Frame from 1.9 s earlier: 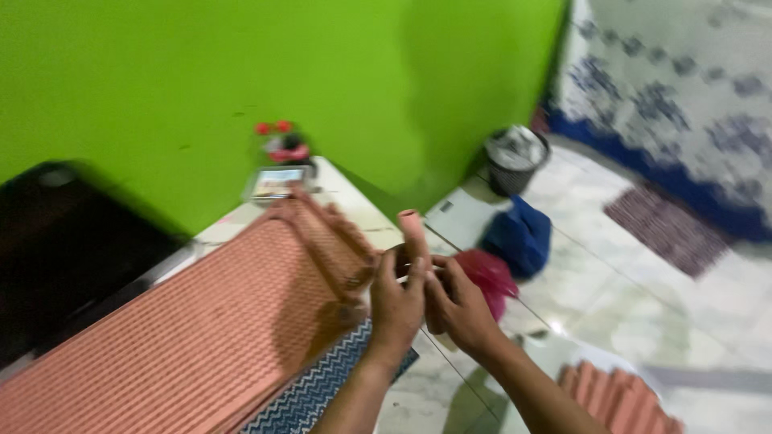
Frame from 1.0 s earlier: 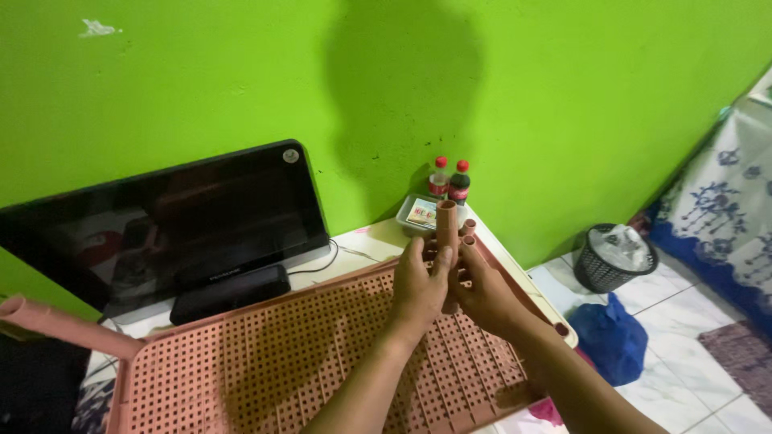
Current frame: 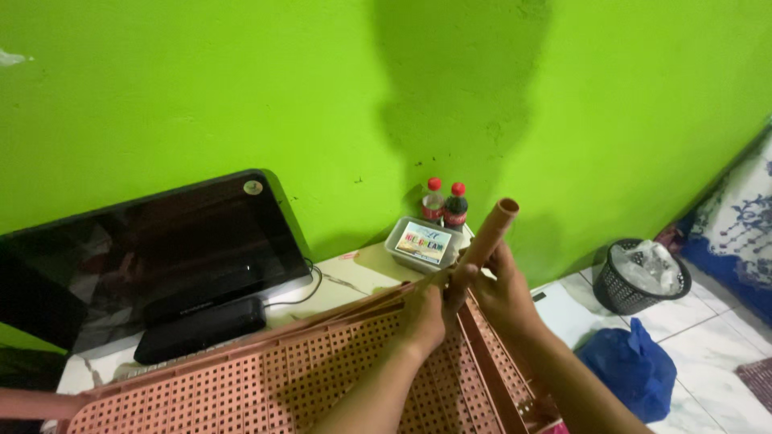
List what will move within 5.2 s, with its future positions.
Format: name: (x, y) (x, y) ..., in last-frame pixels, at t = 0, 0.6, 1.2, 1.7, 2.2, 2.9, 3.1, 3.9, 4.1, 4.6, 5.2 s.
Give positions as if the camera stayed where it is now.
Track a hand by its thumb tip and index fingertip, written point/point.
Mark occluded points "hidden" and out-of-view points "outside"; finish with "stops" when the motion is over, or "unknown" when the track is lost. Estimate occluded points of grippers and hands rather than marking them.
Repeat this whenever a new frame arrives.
pink plastic tube: (481, 248) (467, 258) (457, 261) (458, 263) (461, 270) (458, 270) (461, 273) (457, 270) (457, 267) (448, 273) (449, 272)
pink perforated shelf with legs: (289, 404) (286, 416) (285, 421) (292, 410) (298, 411) (336, 384) (326, 390) outside outside outside outside
left hand: (463, 277)/(460, 272) (459, 294)/(452, 288) (458, 302)/(446, 290) (442, 299)/(446, 286) (463, 307)/(447, 304) (465, 304)/(450, 286) (467, 302)/(446, 288) (436, 307)/(431, 285) (425, 303)/(428, 290) (435, 310)/(426, 292) (445, 312)/(436, 294)
right hand: (466, 267)/(474, 240) (458, 284)/(463, 249) (452, 292)/(451, 264) (451, 286)/(459, 270) (454, 297)/(445, 275) (448, 299)/(450, 279) (457, 301)/(442, 276) (441, 308)/(431, 296) (440, 305)/(430, 290) (439, 304)/(438, 287) (443, 304)/(441, 285)

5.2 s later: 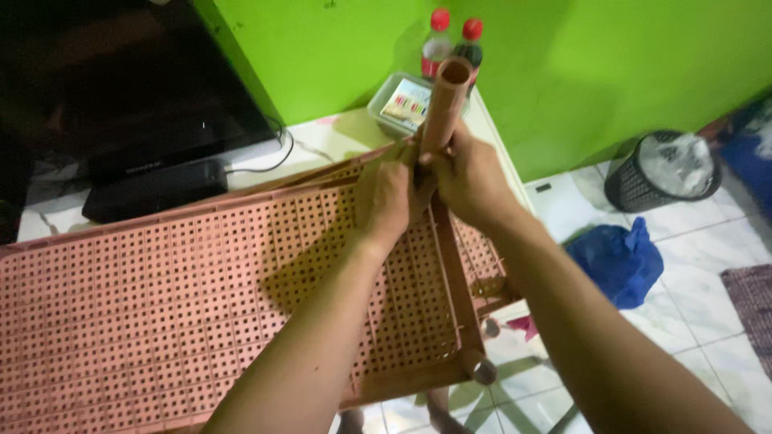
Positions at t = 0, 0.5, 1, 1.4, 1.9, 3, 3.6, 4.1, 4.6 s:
pink perforated shelf with legs: (217, 313) (231, 297) (220, 302) (226, 298) (226, 297) (232, 299) (233, 300) (235, 296) (229, 291)
left hand: (432, 166)/(424, 144) (424, 168)/(422, 156) (443, 160)/(427, 143) (447, 166)/(427, 127) (447, 166)/(427, 136) (451, 168)/(427, 131) (430, 167)/(429, 155) (442, 166)/(431, 145) (451, 165)/(432, 143)
right hand: (430, 156)/(430, 131) (420, 154)/(434, 136) (423, 164)/(407, 110) (431, 166)/(420, 153) (432, 164)/(421, 152) (434, 163)/(423, 146) (422, 159)/(434, 131) (421, 158)/(435, 127) (438, 147)/(428, 137)

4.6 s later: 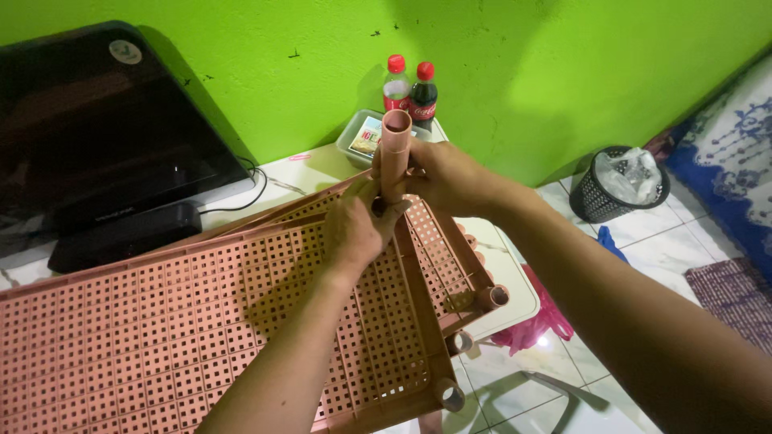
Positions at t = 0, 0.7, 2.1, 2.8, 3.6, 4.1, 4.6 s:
pink perforated shelf with legs: (193, 344) (217, 319) (199, 320) (182, 328) (185, 333) (184, 346) (184, 361)
left hand: (411, 202)/(392, 182) (409, 193)/(388, 185) (393, 195)/(389, 193) (403, 199)/(384, 196) (414, 198)/(392, 186) (409, 199)/(386, 174) (408, 196)/(390, 192)
right hand: (396, 187)/(386, 178) (397, 182)/(386, 161) (386, 182)/(403, 159) (393, 187)/(390, 164) (393, 191)/(374, 168) (401, 187)/(386, 178) (399, 185)/(393, 160)

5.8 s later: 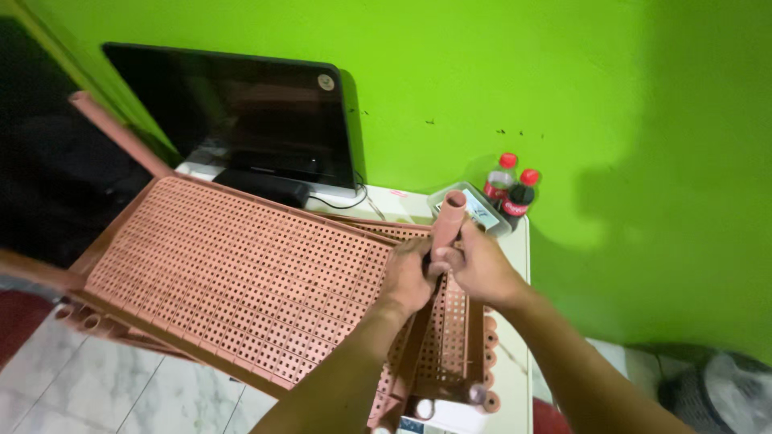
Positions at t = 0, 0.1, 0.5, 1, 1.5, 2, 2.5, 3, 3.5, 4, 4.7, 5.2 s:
pink plastic tube: (446, 229) (442, 228) (437, 231) (427, 220) (425, 221) (425, 221) (434, 225) (432, 225) (435, 220) (431, 227) (435, 225) (431, 231)
pink perforated shelf with legs: (245, 275) (252, 275) (266, 281) (268, 287) (280, 287) (273, 289) (276, 288) (267, 285) (271, 282) (268, 288) stops
left hand: (442, 263)/(435, 249) (440, 263)/(435, 248) (445, 267)/(424, 237) (440, 262)/(420, 235) (439, 267)/(420, 237) (427, 264)/(420, 250) (444, 267)/(428, 252) (433, 267)/(420, 244) (433, 266)/(423, 250) (444, 262)/(420, 241) (434, 266)/(427, 249) (446, 269)/(422, 244)
right hand: (440, 251)/(447, 221) (438, 249)/(443, 225) (440, 260)/(424, 240) (434, 253)/(419, 233) (433, 252)/(428, 231) (429, 251)/(437, 228) (443, 253)/(422, 231) (441, 252)/(432, 234) (434, 253)/(440, 228) (440, 258)/(424, 242) (430, 254)/(449, 238) (437, 259)/(422, 245)

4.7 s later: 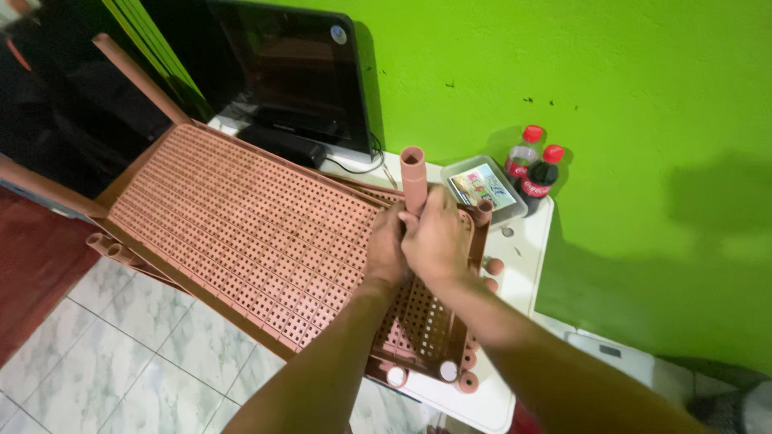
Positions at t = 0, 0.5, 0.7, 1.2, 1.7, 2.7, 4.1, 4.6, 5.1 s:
right hand: (406, 215)/(428, 200) (412, 220)/(399, 205) (411, 220)/(410, 196) (402, 219)/(411, 197) (408, 210)/(396, 189) (409, 201)/(385, 185) (410, 208)/(393, 189) (402, 213)/(405, 192) (406, 214)/(391, 198)

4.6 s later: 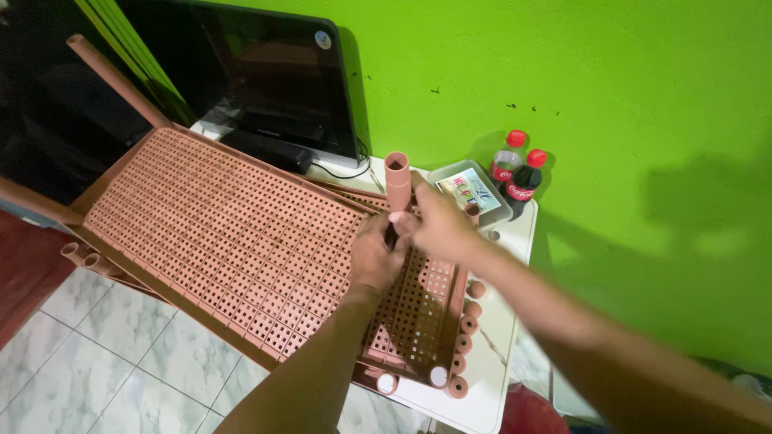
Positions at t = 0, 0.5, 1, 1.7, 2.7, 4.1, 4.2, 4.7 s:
left hand: (407, 237)/(394, 223) (415, 236)/(394, 223) (406, 240)/(394, 224) (402, 233)/(397, 220) (400, 223)/(397, 217) (408, 234)/(393, 216) stops
right hand: (397, 217)/(399, 196) (401, 217)/(386, 202) (392, 221)/(395, 189) (390, 221)/(402, 199) (388, 212)/(401, 196) (399, 221)/(379, 204) (393, 222)/(379, 207) (389, 220)/(402, 202)

